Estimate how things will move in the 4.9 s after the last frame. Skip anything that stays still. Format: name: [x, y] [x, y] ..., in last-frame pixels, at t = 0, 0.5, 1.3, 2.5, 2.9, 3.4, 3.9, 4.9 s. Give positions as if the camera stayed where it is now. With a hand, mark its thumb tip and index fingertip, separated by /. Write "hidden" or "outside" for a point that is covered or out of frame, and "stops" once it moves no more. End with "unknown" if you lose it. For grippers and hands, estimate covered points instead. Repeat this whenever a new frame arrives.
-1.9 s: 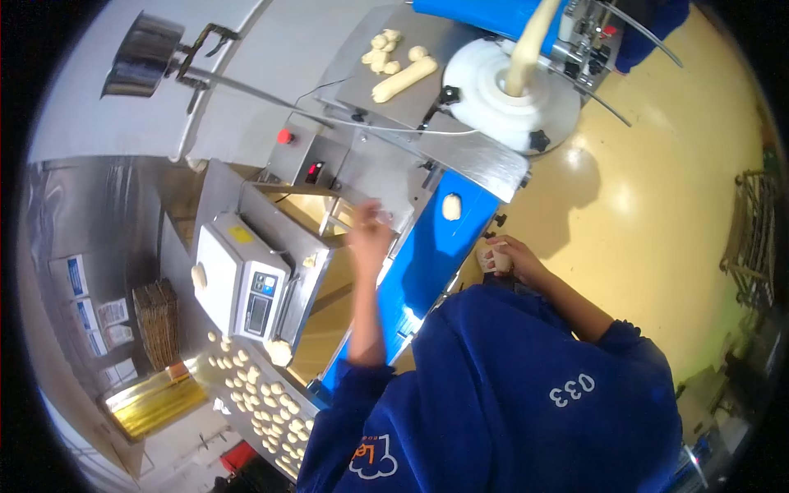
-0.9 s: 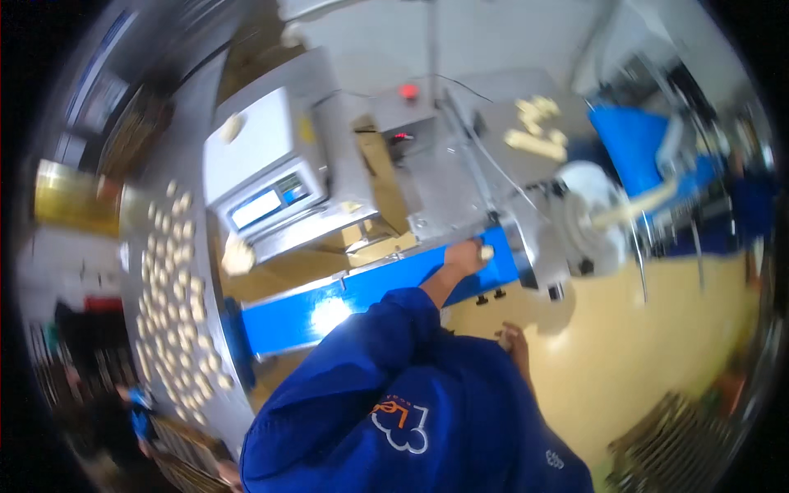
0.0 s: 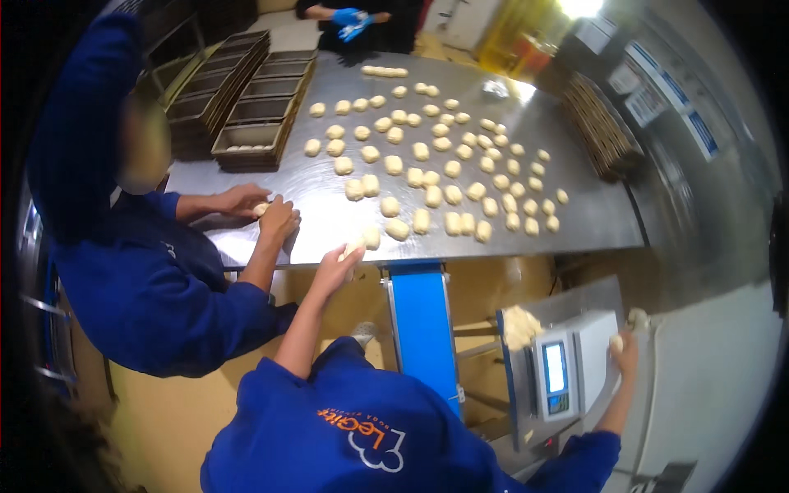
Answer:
dough piece: [616, 344] [483, 228] [351, 220] hidden hidden hidden hidden hidden
dough piece: [506, 379] [480, 243] [330, 236] hidden hidden hidden hidden hidden
dough piece: [346, 254] [308, 183] [324, 156] hidden hidden hidden hidden hidden
dough piece: [356, 246] [312, 176] [317, 141] hidden hidden hidden hidden hidden
dough piece: hidden hidden hidden [441, 473] outside hidden hidden [444, 486]
dough piece: hidden hidden hidden outside outside [466, 490] [463, 483] [458, 465]
dough piece: hidden hidden hidden outside outside outside outside [469, 467]
left hand: [360, 251]/[357, 253] [321, 179]/[311, 176] [328, 156]/[315, 134] [471, 465]/[489, 460] outside [453, 465]/[456, 460] [444, 458]/[450, 455] [451, 447]/[456, 443]
right hand: [611, 347]/[620, 335] [477, 241]/[479, 220] [403, 279]/[401, 260] [443, 477]/[452, 474] outside outside outside [448, 486]/[454, 488]

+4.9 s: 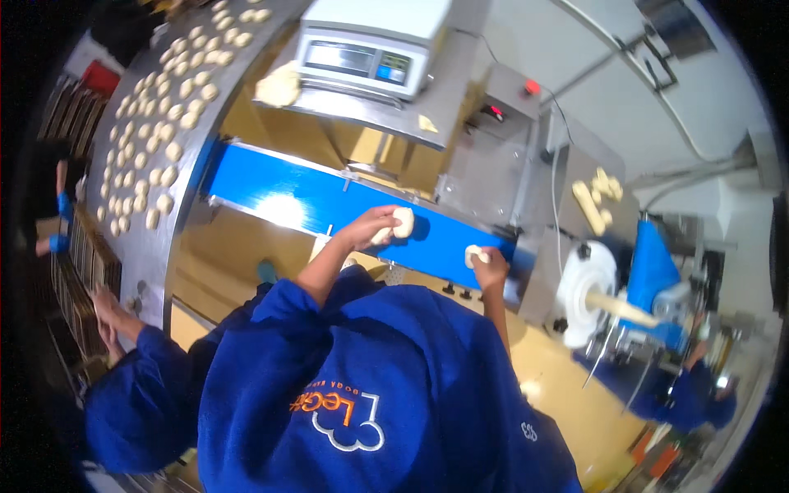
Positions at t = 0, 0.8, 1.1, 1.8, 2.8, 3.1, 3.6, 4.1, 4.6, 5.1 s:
dough piece: [473, 256] outside outside [439, 3] [103, 125] [100, 132] [100, 132] hidden hidden hidden
dough piece: [382, 234] [204, 206] [178, 168] [115, 186] [93, 187] [83, 192] hidden hidden hidden hidden
dough piece: [402, 222] [212, 182] [194, 149] [142, 175] [115, 186] [108, 197] [110, 146] hidden hidden hidden
dough piece: [482, 258] [390, 208] [417, 153] hidden [132, 113] [128, 112] [139, 93] hidden hidden hidden
dough piece: hidden hidden hidden hidden hidden hidden hidden [414, 234] [414, 234] [394, 209]
left hand: [399, 222]/[407, 213] [236, 192]/[251, 173] [212, 155]/[233, 141] [164, 174]/[166, 161] [114, 181]/[117, 183] [105, 193]/[108, 193] [101, 164]/[107, 172] [105, 137]/[97, 148] [300, 168]/[306, 148] [394, 220]/[401, 206]
right hand: [472, 252]/[481, 248] [380, 188]/[377, 188] [404, 125]/[401, 117] [447, 11]/outside [118, 120]/[116, 110] [117, 117]/[110, 111] [177, 126]/[176, 124] [233, 170]/[231, 167] [373, 236]/[370, 222] [430, 235]/[446, 231]

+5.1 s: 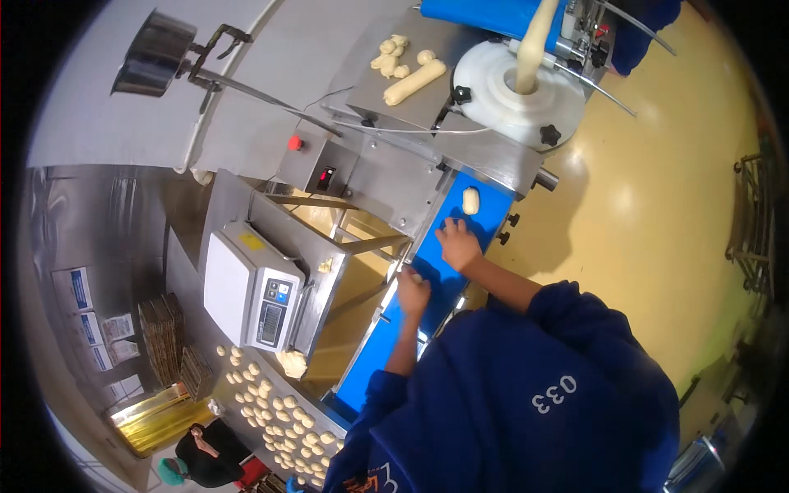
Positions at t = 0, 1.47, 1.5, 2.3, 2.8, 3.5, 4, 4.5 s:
dough piece: [415, 279] [339, 389] [328, 390] [336, 450] [341, 476] [379, 480] hidden hidden
dough piece: [454, 226] [236, 306] [236, 306] [233, 302] [320, 478] outside outside outside
dough piece: [471, 201] [314, 386] [304, 388] [220, 312] [325, 478] hidden hidden hidden
dough piece: hidden [393, 296] [419, 291] [461, 228] [426, 297] [388, 469] [387, 475] [387, 475]
dough piece: hidden [463, 214] [463, 214] [471, 191] [413, 302] [392, 430] [382, 481] hidden
left hand: [426, 281]/[413, 271] [322, 384]/[321, 371] [310, 388]/[309, 375] [234, 303]/[227, 303] [333, 482]/[327, 476] [366, 491]/outside outside outside
right hand: [444, 250]/[442, 234] [365, 293]/[357, 288] [399, 287]/[391, 286] [470, 229]/[457, 218] [425, 301]/[420, 295] [383, 462]/[380, 465] [377, 483]/[372, 491] [366, 437]/[360, 442]

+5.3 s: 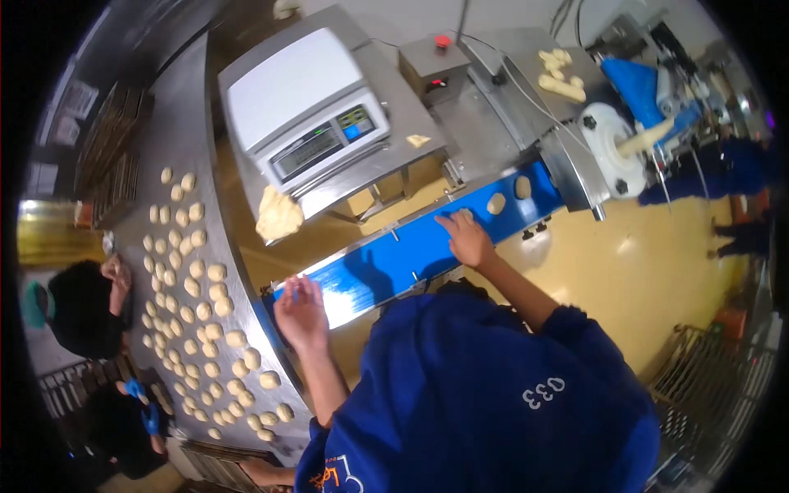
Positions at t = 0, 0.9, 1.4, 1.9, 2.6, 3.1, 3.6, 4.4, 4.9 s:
dough piece: [465, 216] [490, 198] [549, 264] [526, 199] [398, 126] [325, 64] [292, 75] [134, 270] [132, 284]
dough piece: [496, 203] [460, 206] [458, 220] [456, 235] [398, 327] [327, 320] [195, 385] [198, 420] hidden
dough piece: [523, 187] [511, 191] [561, 248] [524, 181] [308, 81] [310, 79] [292, 72] [136, 296] [136, 296]
dough piece: hidden [534, 189] [527, 192] [465, 213] [385, 303] [314, 287] [195, 361] [203, 417] [172, 379]
left hand: [283, 291]/[288, 279] [457, 213]/[449, 208] [529, 205]/[520, 183] [468, 216]/[468, 213] [384, 303]/[381, 292] [317, 289]/[315, 275] [199, 359]/[198, 354] [203, 416]/[206, 413] [166, 382]/[175, 390]
right hand: [447, 237]/[438, 224] [486, 205]/[496, 192] [560, 251]/[552, 244] [533, 177]/[513, 176] [384, 108]/[373, 114] [308, 56]/[325, 48] [300, 54]/[292, 46] [139, 270]/[127, 261] [194, 264]/[187, 259]

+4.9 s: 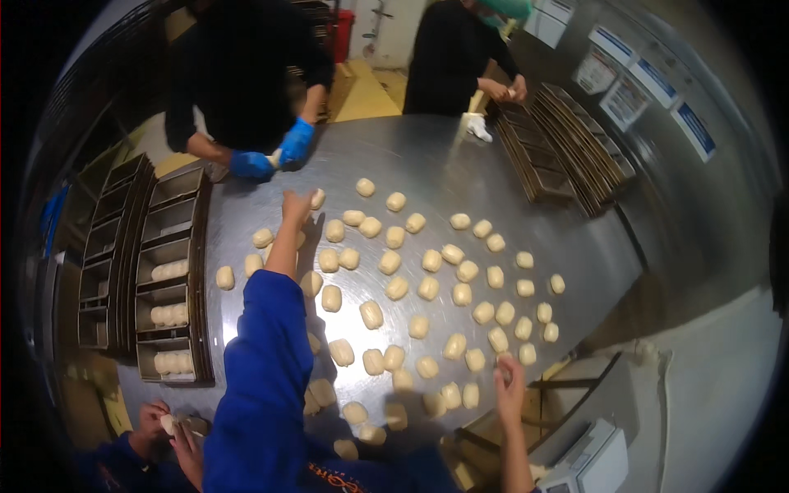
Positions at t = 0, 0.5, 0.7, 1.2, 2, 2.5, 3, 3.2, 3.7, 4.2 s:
dough piece: hidden outside outside outside outside outside [256, 414] [248, 397] [269, 401] hidden
dough piece: hidden outside outside outside outside outside [324, 462] [314, 433] [319, 430] hidden
dough piece: hidden outside outside outside outside outside [343, 478] [323, 423] [378, 327] hidden
dough piece: hidden hidden outside outside outside outside [264, 424] [263, 408] [253, 372] hidden
left hand: [316, 187]/[297, 187] [453, 292]/[432, 265] [498, 473]/[507, 453] outside outside outside [265, 396]/[248, 382] [265, 396]/[237, 376] [273, 352]/[242, 322] [423, 439]/[425, 429]
right hand: [497, 374]/[502, 361] outside outside outside outside outside [345, 470]/[330, 444] [326, 431]/[318, 408] [377, 328]/[383, 305] outside

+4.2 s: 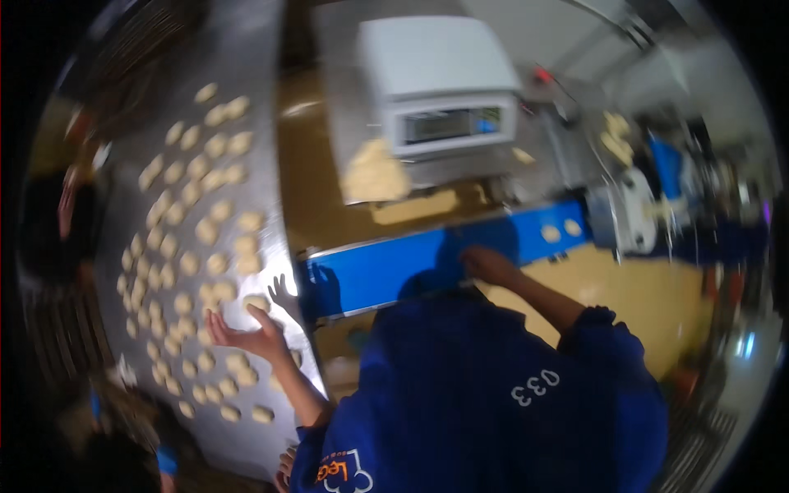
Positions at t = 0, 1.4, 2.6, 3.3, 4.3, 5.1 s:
dough piece: [551, 233] [592, 297] hidden hidden hidden hidden
dough piece: [572, 228] hidden [144, 217] [148, 208] hidden hidden
dough piece: hidden [556, 229] [131, 208] [138, 186] [138, 186] hidden
dough piece: hidden hidden hidden hidden [543, 234] [604, 258]
left hand: [245, 306]/[214, 314] [562, 236]/[561, 220] [130, 214]/[127, 208] [112, 197]/[104, 227] [249, 247]/[234, 234] [550, 237]/[556, 221]
right hand: [468, 264]/[462, 259] [579, 296]/[572, 291] [408, 250]/[401, 247] [333, 223]/[334, 229] [340, 263]/[333, 262] [551, 265]/[550, 253]

